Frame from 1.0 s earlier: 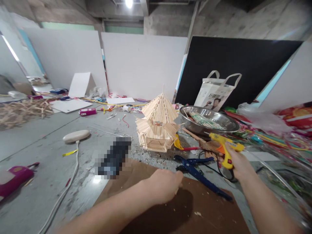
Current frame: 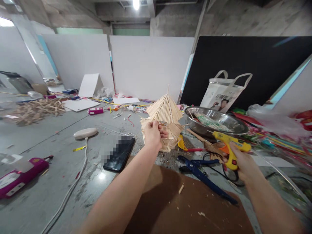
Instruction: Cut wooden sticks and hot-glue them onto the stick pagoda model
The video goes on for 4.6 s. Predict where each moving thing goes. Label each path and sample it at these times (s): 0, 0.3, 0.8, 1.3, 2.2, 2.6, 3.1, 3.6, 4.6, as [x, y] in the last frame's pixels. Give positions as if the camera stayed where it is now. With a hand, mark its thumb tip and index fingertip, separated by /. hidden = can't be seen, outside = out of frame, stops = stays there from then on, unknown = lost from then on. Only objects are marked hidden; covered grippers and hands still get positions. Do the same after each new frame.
yellow hot glue gun: [231, 145] [230, 145] [229, 145] [229, 145] [233, 154] [229, 156] stops
blue cutting pliers: [200, 172] [200, 172] [200, 172] [200, 172] [200, 172] [200, 172] [198, 169] [214, 146] [206, 161]
short wooden stick: [161, 124] [161, 123] [159, 123] [160, 123] [178, 144] [179, 155] [178, 155] [184, 160] [180, 156]
left hand: [156, 121]/[157, 123] [156, 120]/[158, 124] [157, 121]/[158, 124] [156, 120]/[158, 124] [176, 145]/[174, 151] [177, 155]/[175, 162] [175, 155]/[175, 162] [180, 162]/[182, 164] [176, 154]/[178, 161]
right hand: [227, 143]/[228, 147] [227, 144]/[227, 149] [226, 144]/[226, 149] [226, 144]/[227, 149] [229, 151]/[229, 155] [230, 152]/[237, 163] [209, 180]/[205, 173] [214, 161]/[210, 160] [203, 172]/[200, 157]

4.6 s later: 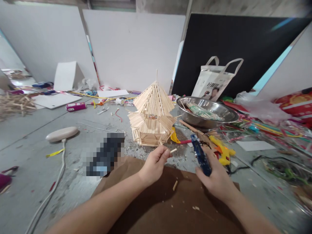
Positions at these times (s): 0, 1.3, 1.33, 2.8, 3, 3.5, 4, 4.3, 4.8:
blue cutting pliers: [201, 156] [187, 164] [187, 164] [184, 165] stops
short wooden stick: [173, 151] [178, 158] [178, 158] [173, 155] [172, 154] [176, 159] [178, 161] stops
left hand: [168, 150]/[171, 158] [173, 157]/[173, 165] [173, 157]/[173, 166] [174, 160]/[173, 167] [173, 160]/[173, 167] [177, 161]/[174, 171] [176, 164]/[176, 172] [170, 164]/[172, 165] [177, 164]/[174, 178]
right hand: [197, 166]/[194, 150] [191, 174]/[185, 157] [190, 174]/[185, 157] [188, 174]/[183, 160] [188, 174]/[184, 160] [191, 174]/[184, 157] [193, 175]/[183, 156] [194, 177]/[181, 155] [190, 173]/[181, 153]

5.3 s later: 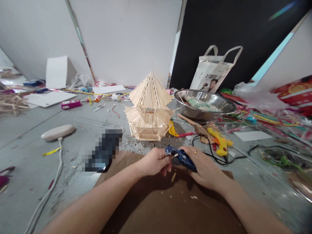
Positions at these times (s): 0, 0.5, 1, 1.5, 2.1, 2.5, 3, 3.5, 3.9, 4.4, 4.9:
short wooden stick: [175, 156] [175, 156] [174, 155] [171, 149] [174, 154] [175, 154] [174, 153] [172, 151] [177, 157] stops
left hand: [175, 156]/[169, 170] [176, 157]/[169, 170] [177, 157]/[169, 170] [170, 155]/[170, 158] [171, 154]/[173, 161] [167, 158]/[173, 162] [167, 158]/[170, 163] [172, 156]/[172, 162] [178, 159]/[174, 171] [178, 159]/[173, 175] [177, 161]/[172, 174]

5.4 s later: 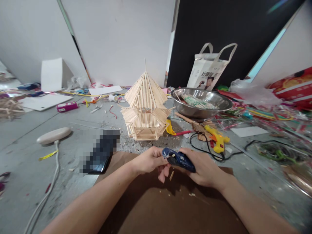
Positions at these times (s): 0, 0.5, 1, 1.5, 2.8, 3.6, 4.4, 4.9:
blue cutting pliers: [179, 159] [179, 156] [177, 154] [176, 155] [178, 156] [179, 157] [182, 151] [180, 156]
short wooden stick: [170, 156] [165, 152] [163, 150] [160, 150] [166, 154] [164, 155] [162, 144] [143, 122]
left hand: [174, 160]/[168, 171] [173, 153]/[168, 163] [169, 152]/[165, 161] [166, 154]/[165, 161] [168, 158]/[170, 168] [171, 157]/[169, 166] [164, 145]/[163, 152] [147, 123]/[150, 122]
right hand: [185, 167]/[178, 153] [187, 164]/[179, 152] [185, 163]/[179, 151] [186, 163]/[179, 152] [183, 163]/[179, 150] [185, 164]/[179, 153] [186, 157]/[183, 143] [181, 162]/[181, 144]

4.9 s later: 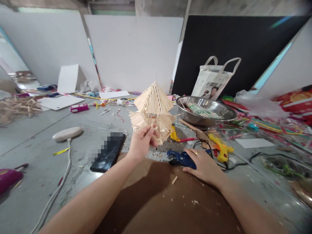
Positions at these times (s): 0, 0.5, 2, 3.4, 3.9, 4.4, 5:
yellow hot glue gun: [221, 147] [221, 147] [221, 147] [225, 148] [226, 112] [177, 103] [163, 104]
short wooden stick: [151, 127] [144, 116] [149, 115] [149, 115] [147, 116] stops
left hand: [155, 128]/[157, 127] [145, 114]/[147, 118] [146, 111]/[149, 111] [145, 115]/[147, 116] [141, 114]/[144, 117] stops
right hand: [184, 168]/[184, 150] [184, 167]/[183, 151] [184, 167]/[184, 150] [224, 147]/[227, 154] [213, 124]/[217, 120] [174, 113]/[173, 111] [162, 111]/[166, 115]

